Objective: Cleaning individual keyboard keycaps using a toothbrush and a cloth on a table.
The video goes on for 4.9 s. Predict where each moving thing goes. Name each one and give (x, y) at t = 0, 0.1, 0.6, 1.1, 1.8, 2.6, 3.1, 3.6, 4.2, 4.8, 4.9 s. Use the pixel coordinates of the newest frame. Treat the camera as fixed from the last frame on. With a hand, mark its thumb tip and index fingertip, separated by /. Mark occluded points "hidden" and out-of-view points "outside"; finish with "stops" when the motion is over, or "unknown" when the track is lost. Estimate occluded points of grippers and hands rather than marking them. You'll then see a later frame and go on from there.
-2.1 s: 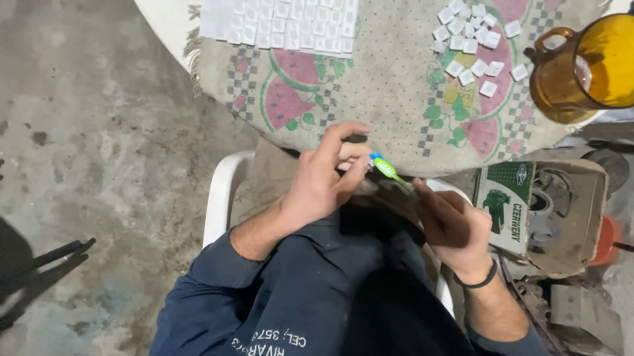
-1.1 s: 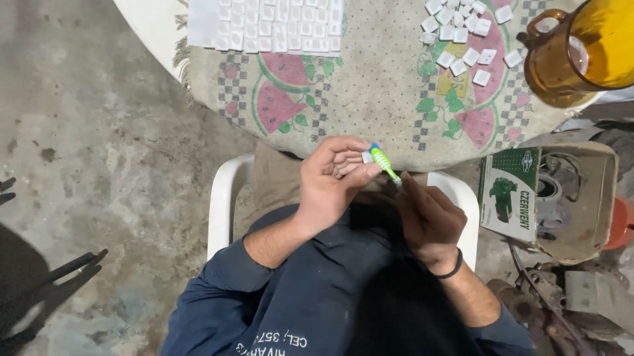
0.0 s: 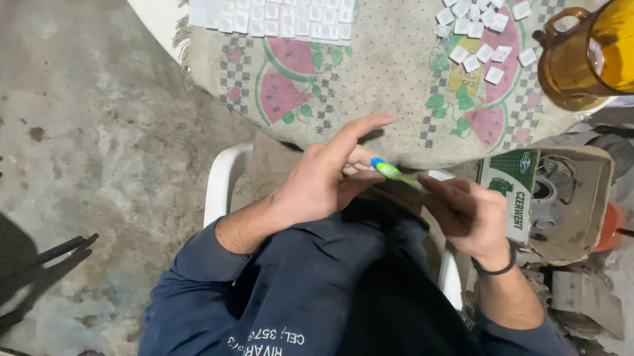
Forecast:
green toothbrush with blue bristles: (416, 185) (419, 190) (437, 193) (420, 191) (425, 182) (430, 182) (440, 186) (429, 173) (424, 180) (434, 168) (422, 179)
white keycap: (371, 167) (375, 170) (380, 171) (380, 168) (381, 168) (378, 162) (376, 155) stops
left hand: (374, 181)/(390, 118) (375, 181)/(390, 120) (378, 182)/(392, 126) (380, 177)/(390, 147) (385, 182)/(394, 136) (380, 171)/(385, 139) (377, 166)/(378, 144) (375, 159)/(371, 144) (379, 163)/(372, 147) (374, 163)/(370, 152) (375, 162)/(370, 152)
right hand: (426, 200)/(424, 178) (429, 201)/(427, 180) (448, 202)/(447, 183) (432, 204)/(431, 182) (437, 195)/(434, 172) (443, 192)/(441, 171) (451, 199)/(449, 179) (440, 186)/(439, 169) stops

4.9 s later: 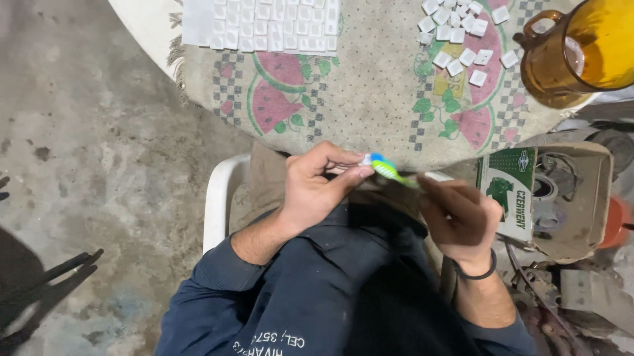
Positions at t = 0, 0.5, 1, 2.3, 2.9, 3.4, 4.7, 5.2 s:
green toothbrush with blue bristles: (411, 184) (408, 189) (400, 187) (401, 178) (399, 178) (404, 181) stops
left hand: (364, 169)/(358, 160) (359, 167)/(352, 150) (352, 163)/(356, 145) (357, 162)/(356, 147) (357, 161)/(354, 145) (363, 164)/(362, 150) (367, 168)/(369, 154) (368, 169)/(371, 158)
right hand: (428, 192)/(428, 175) (423, 198)/(421, 176) (409, 201)/(407, 179) (406, 187)/(409, 169) (408, 189)/(410, 172) (414, 197)/(414, 173) stops

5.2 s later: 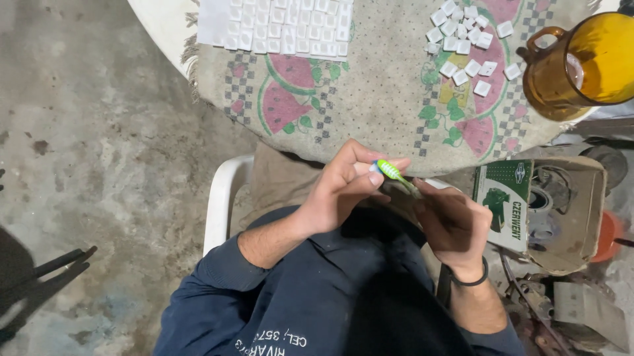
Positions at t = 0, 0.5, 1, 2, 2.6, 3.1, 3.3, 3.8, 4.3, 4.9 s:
green toothbrush with blue bristles: (411, 188) (408, 186) (415, 185) (441, 150) stops
white keycap: (375, 168) (380, 175) (381, 170) (348, 146) (339, 134) (318, 118) (383, 152) (443, 192) hidden hidden
white paper towel: hidden hidden hidden outside outside outside outside (509, 240) (442, 240) (417, 225)
left hand: (375, 174)/(378, 163) (377, 177)/(380, 168) (377, 177)/(378, 165) (347, 161)/(348, 137) (338, 147)/(338, 123) (324, 135)/(321, 103) (381, 171)/(385, 124) (427, 214)/(451, 176) (418, 208)/(444, 167) (402, 215)/(427, 195)
right hand: (421, 205)/(422, 183) (418, 200)/(420, 182) (423, 195)/(426, 180) outside outside outside outside (583, 203)/(560, 147) (469, 201)/(458, 161) (420, 209)/(447, 206)

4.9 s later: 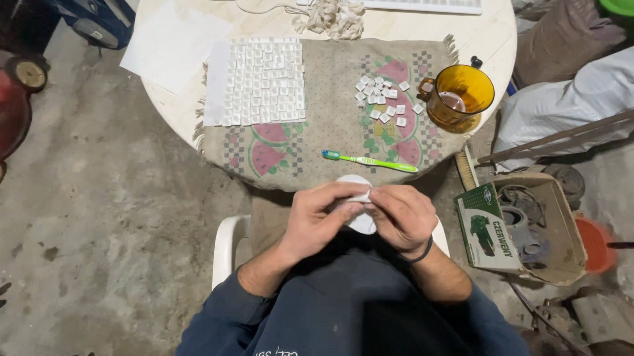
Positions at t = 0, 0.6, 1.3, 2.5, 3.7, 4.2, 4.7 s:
white paper towel: (359, 205) (334, 179) (330, 205) (357, 241) (361, 244) (364, 248) (357, 245)
left hand: (353, 208)/(363, 189) (358, 225)/(361, 217) (354, 218)/(357, 208) (348, 214)/(352, 204) (352, 227)/(360, 215) (361, 245)/(364, 232) (343, 226)/(355, 221)
right hand: (364, 202)/(376, 191) (359, 227)/(364, 206) (362, 219)/(369, 204) (357, 213)/(363, 201) (377, 218)/(374, 195) (375, 214)/(376, 211) (386, 224)/(384, 214)

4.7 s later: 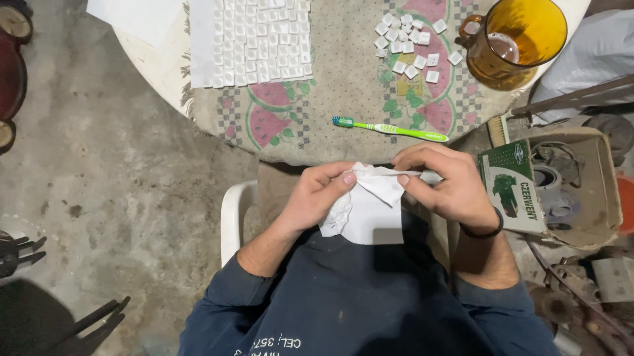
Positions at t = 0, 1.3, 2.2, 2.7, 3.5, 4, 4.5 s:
white keycap: hidden hidden hidden (422, 172) outside outside (211, 97)
white paper towel: (367, 203) (367, 196) (366, 186) (363, 131) (162, 80) (191, 138) (346, 217)
left hand: (352, 178)/(366, 171) (347, 179)/(351, 173) (333, 171)/(343, 161) (336, 93)/(351, 79) (98, 59)/(100, 43) (148, 154)/(161, 154) (333, 216)/(339, 211)
right hand: (403, 179)/(401, 167) (387, 178)/(389, 171) (399, 174)/(411, 153) (425, 183)/(419, 163) outside outside (214, 96)/(215, 90)

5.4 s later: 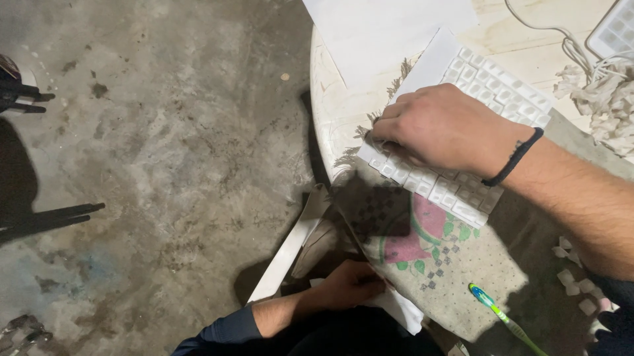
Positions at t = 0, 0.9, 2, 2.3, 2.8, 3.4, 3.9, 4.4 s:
white paper towel: (398, 307) (399, 306) (405, 307) (397, 329) (432, 340) (434, 238) (413, 174) (376, 37)
left hand: (381, 289)/(390, 284) (382, 286)/(391, 278) (381, 299)/(390, 296) (389, 347)/(403, 306) (366, 309)/(388, 299) (413, 197)/(441, 157) (399, 139)/(419, 128) outside
right hand: (398, 146)/(375, 133) (392, 161)/(384, 147) (467, 280)/(451, 246) (430, 348)/(423, 320) outside/(467, 327) (482, 229)/(483, 195) (565, 333)/(584, 317) (577, 350)/(590, 340)

